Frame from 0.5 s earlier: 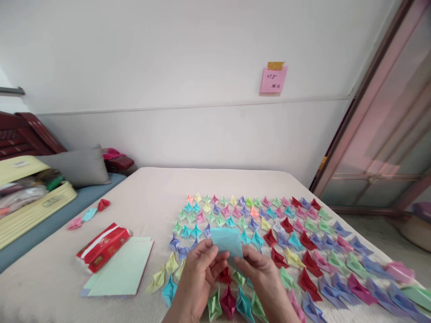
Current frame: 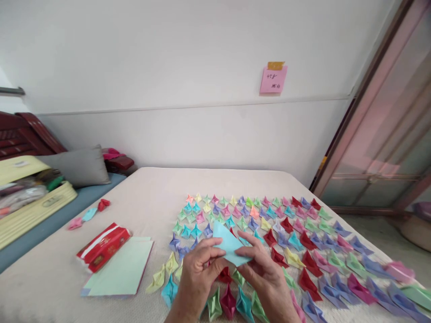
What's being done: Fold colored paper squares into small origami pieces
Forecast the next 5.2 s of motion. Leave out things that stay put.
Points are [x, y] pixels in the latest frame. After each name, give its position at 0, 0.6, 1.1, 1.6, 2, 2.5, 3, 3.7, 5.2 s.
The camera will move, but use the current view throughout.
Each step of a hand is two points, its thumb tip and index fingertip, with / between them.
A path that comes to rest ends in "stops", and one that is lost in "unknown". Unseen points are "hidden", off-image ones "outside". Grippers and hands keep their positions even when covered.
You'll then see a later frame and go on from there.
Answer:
light blue folded paper: [230, 246] [227, 241] [230, 248] [229, 248] [229, 252] [229, 251] [233, 261] [228, 257] [229, 254]
left hand: [225, 257]/[228, 255] [222, 251]/[218, 244] [224, 257]/[219, 237] [227, 262]/[225, 261] [225, 257]/[225, 258] [229, 260]/[228, 262] [229, 252]/[231, 256] [223, 256]/[224, 253] [229, 260]/[227, 247]
right hand: [237, 261]/[236, 255] [236, 256]/[246, 259] [238, 253]/[240, 241] [242, 258]/[240, 245] [245, 261]/[239, 255] [240, 261]/[234, 257] unknown

